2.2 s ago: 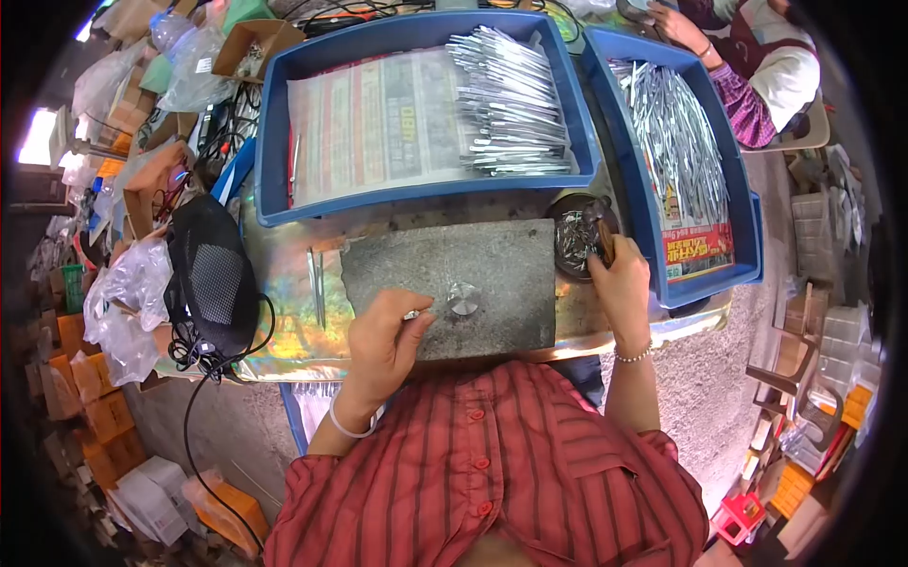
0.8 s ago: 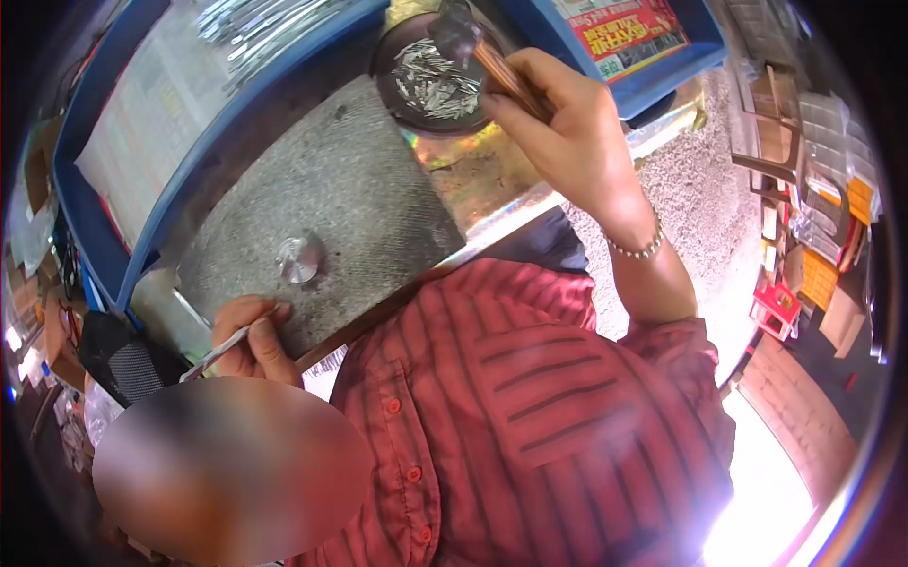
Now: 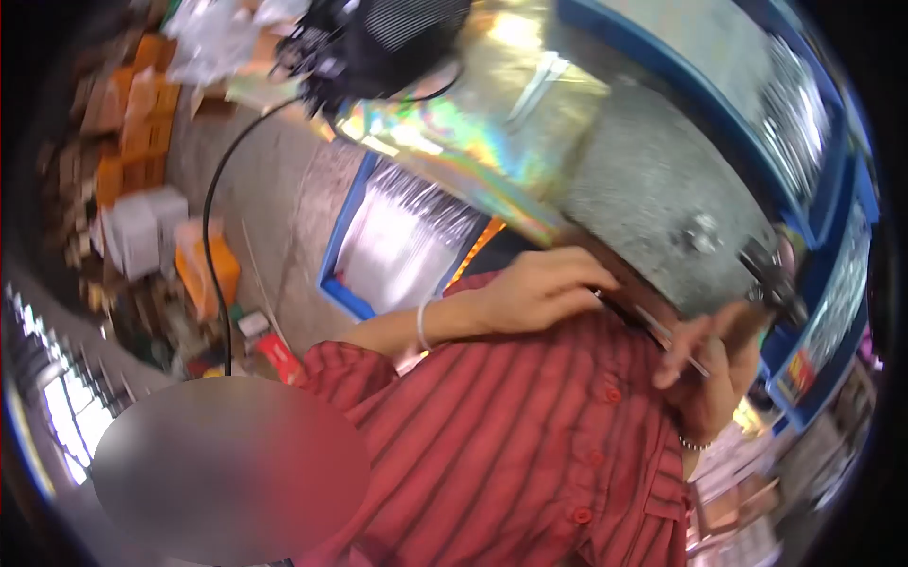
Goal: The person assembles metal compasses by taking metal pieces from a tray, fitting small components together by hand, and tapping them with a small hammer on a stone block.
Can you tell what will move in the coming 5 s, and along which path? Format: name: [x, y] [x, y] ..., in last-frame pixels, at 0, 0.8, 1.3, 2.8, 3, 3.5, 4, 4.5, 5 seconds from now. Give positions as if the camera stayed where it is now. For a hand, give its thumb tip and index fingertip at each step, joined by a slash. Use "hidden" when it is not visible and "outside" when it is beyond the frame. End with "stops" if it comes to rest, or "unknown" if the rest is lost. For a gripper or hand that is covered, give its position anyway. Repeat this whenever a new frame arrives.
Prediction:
small hammer with wooden handle: [759, 301] [758, 305] [767, 308] [788, 261] [795, 264] [778, 278] [778, 274] [769, 271] [737, 236]
slim metal compass leg: [672, 340] [665, 345] [679, 352] [717, 276] [701, 212] [710, 214] [713, 211] [704, 215] [690, 178]
left hand: [581, 293]/[591, 283] [449, 374]/[450, 379] [436, 316]/[435, 321] [681, 301]/[680, 292] [689, 262]/[694, 260] [718, 230]/[719, 240] [724, 243]/[727, 246] [715, 240]/[714, 244] [712, 213]/[708, 210]
right hand: [717, 337]/[716, 323] [727, 327]/[723, 321] [729, 341]/[731, 325] [773, 256]/[764, 253] [772, 270]/[764, 260] [739, 297]/[742, 277] [735, 293]/[743, 274] [742, 291]/[735, 271] [719, 258]/[744, 227]

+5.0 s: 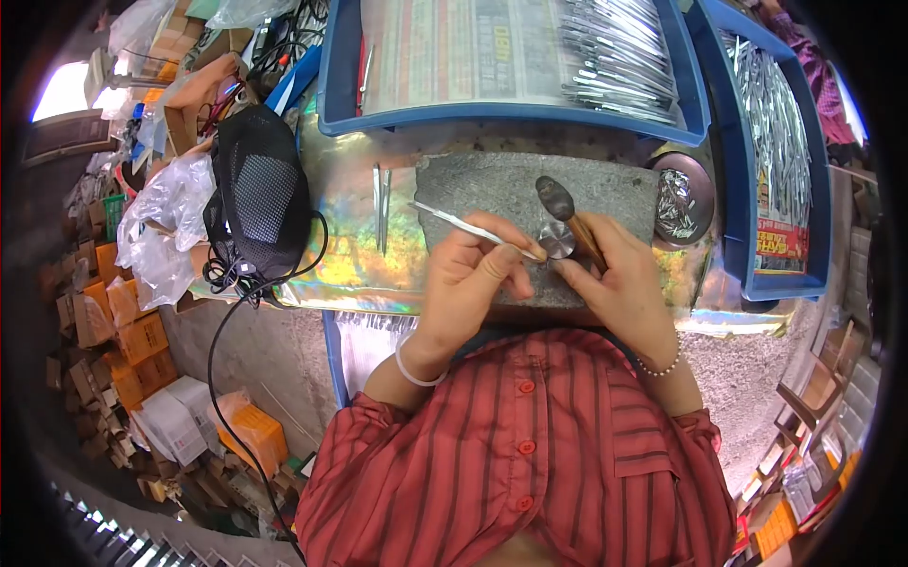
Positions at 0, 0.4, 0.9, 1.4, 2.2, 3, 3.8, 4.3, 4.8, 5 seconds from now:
small hammer with wooden handle: [576, 227] [641, 240] [637, 242] [635, 242] [632, 243] [629, 244] [668, 260] [662, 343] [654, 330] [805, 500]
slim metal compass leg: [480, 232] [508, 231] [511, 235] [511, 232] hidden [532, 245] [570, 268] stops
left hand: [514, 246]/[517, 240] [545, 245]/[547, 244] stops
right hand: [569, 259]/[578, 213] [606, 269]/[608, 241] [607, 269]/[609, 246] unknown

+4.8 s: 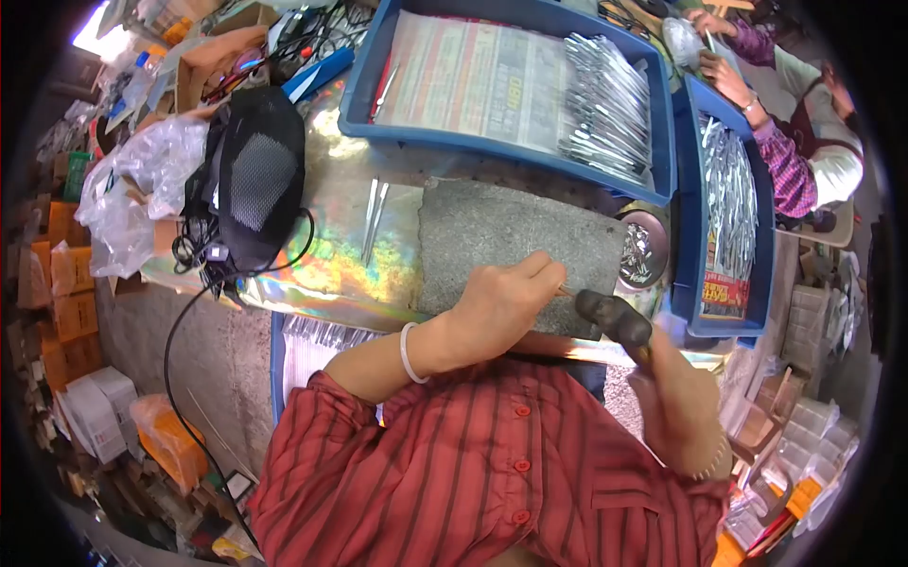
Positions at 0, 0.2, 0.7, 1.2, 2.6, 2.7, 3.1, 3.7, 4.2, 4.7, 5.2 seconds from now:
small hammer with wooden handle: [633, 340] [785, 422] [617, 276] [596, 257] stops
slim metal compass leg: [559, 289] [561, 290] [484, 215] [524, 250] [576, 308] [576, 307] [580, 307] [570, 312] [576, 322] [597, 329] [602, 335]
metal compass leg with screw clamp: hidden hidden hidden [665, 303] [593, 307] [592, 306] [596, 306] [573, 314] [580, 323] [597, 330] [597, 338]
left hand: [540, 288]/[556, 284] [538, 288]/[556, 282] [517, 231]/[525, 246] [545, 270]/[550, 257] [571, 320]/[570, 311] [571, 322]/[569, 310] [577, 323]/[570, 313] [588, 287]/[582, 286] [602, 305]/[593, 301] [622, 303]/[611, 311] [632, 309]/[620, 317]
right hand: [660, 397]/[662, 377] [715, 430]/[714, 414] [620, 309]/[630, 268] [664, 312]/[678, 296] [582, 309]/[591, 300] [580, 309]/[589, 300] [584, 311]/[593, 302] [589, 250]/[593, 266] [610, 266]/[612, 283] [627, 276]/[626, 289] [633, 284]/[632, 297]

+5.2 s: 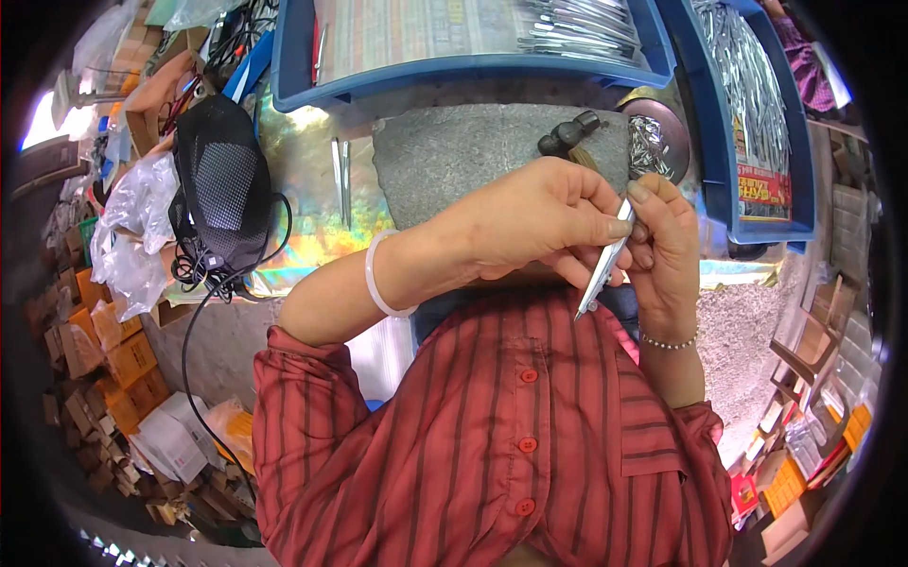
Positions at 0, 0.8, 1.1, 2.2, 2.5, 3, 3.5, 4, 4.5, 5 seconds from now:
small hammer with wooden handle: [579, 150] [579, 150] [579, 150] [634, 166] [633, 177] [666, 247] [628, 268] [789, 280] [643, 267] [583, 169]
slim metal compass leg: [604, 258] [485, 193] [485, 211] [485, 169] [495, 179] [545, 208] [547, 209] [546, 206] [483, 171] [387, 129]
metal compass leg with screw clamp: [609, 259] [701, 201] [690, 187] hidden hidden hidden hidden hidden hidden hidden
left hand: [636, 218]/[628, 230] [504, 205]/[501, 186] [495, 219]/[498, 207] [516, 185]/[523, 183] [520, 191]/[530, 187] [514, 209]/[533, 201] [519, 213]/[538, 200] [521, 211]/[535, 200] [522, 210]/[537, 201] [412, 136]/[446, 121]
right hand: [638, 185]/[640, 202] [699, 199]/[704, 198] [685, 188]/[696, 169] [628, 212]/[631, 188] [625, 226]/[628, 197] [659, 294]/[672, 229] [645, 317]/[650, 241] [734, 322]/[750, 299] [661, 329]/[662, 258] [614, 223]/[621, 177]

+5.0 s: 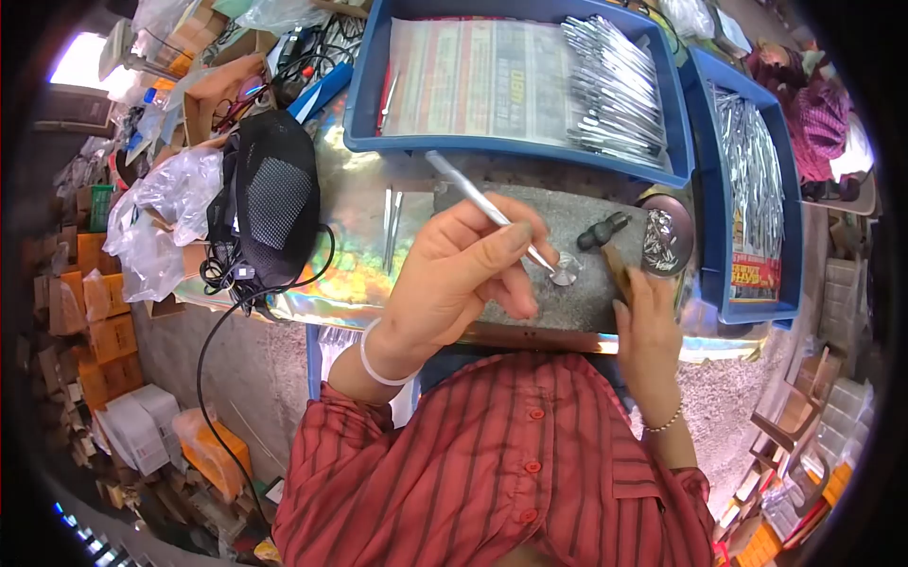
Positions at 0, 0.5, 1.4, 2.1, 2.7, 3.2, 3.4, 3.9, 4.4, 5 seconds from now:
slim metal compass leg: [490, 210] [545, 251] [557, 296] [584, 299] [588, 307] [586, 314] [589, 314] [574, 327] [592, 326] [623, 359]
metal compass leg with screw clamp: hidden [686, 282] [595, 332] [602, 294] [606, 301] [604, 307] [608, 308] [580, 328] [598, 327] [627, 360]
left hand: [513, 223]/[532, 213] [561, 259]/[567, 250] [566, 302]/[579, 270] [578, 317]/[570, 302] [584, 325]/[573, 311] [583, 333]/[571, 318] [586, 333]/[575, 319] [598, 309]/[584, 302] [618, 298]/[606, 299] [652, 329]/[642, 341]
right hand: [627, 303]/[638, 266] [682, 291]/[695, 269] [610, 307]/[607, 297] [589, 303]/[596, 290] [590, 312]/[601, 298] [588, 318]/[601, 307] [592, 317]/[605, 308] [597, 264]/[605, 278] [621, 261]/[627, 277] [668, 306]/[664, 316]

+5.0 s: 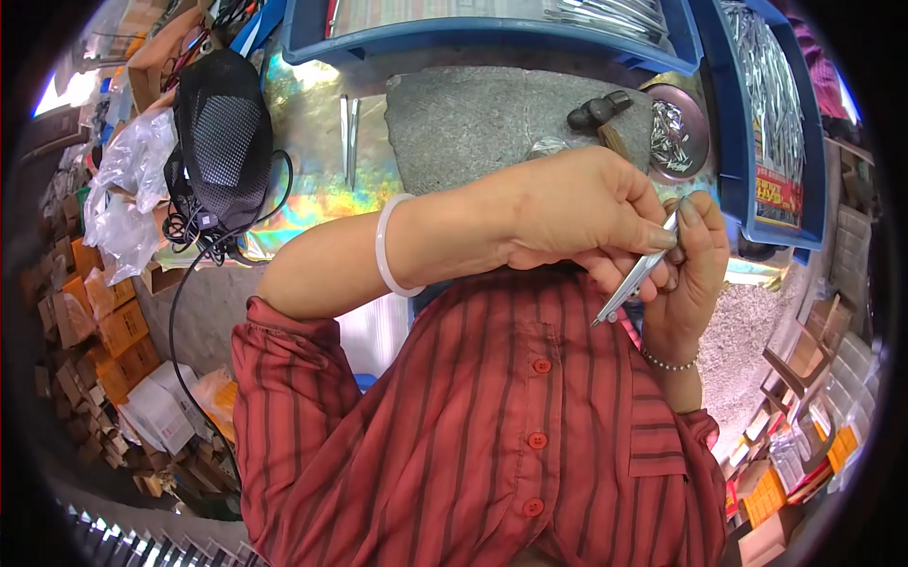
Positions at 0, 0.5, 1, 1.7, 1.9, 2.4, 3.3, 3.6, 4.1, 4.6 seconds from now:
slim metal compass leg: [637, 269] [627, 251] [612, 238] [577, 242] [550, 243] [541, 224] [580, 223] [596, 230] [610, 235] [640, 216]
metal compass leg with screw clamp: [641, 272] [630, 254] [617, 242] [586, 245] [566, 246] [557, 227] [589, 227] [602, 234] [613, 238] [643, 220]
left hand: [673, 229]/[660, 246] [655, 207]/[646, 223] [644, 193]/[634, 210] [605, 201]/[596, 212] [583, 222]/[567, 226] [577, 198]/[548, 206] [619, 207]/[580, 209] [642, 210]/[602, 211] [653, 215]/[618, 214] [683, 211]/[646, 205]
right hand: [692, 202]/[686, 216] [680, 182]/[673, 198] [671, 170]/[666, 190] [633, 168]/[629, 180] [602, 159]/[603, 178] [588, 140]/[592, 161] [631, 150]/[631, 171] [643, 159]/[642, 177] [659, 166]/[655, 185] [695, 166]/[688, 174]

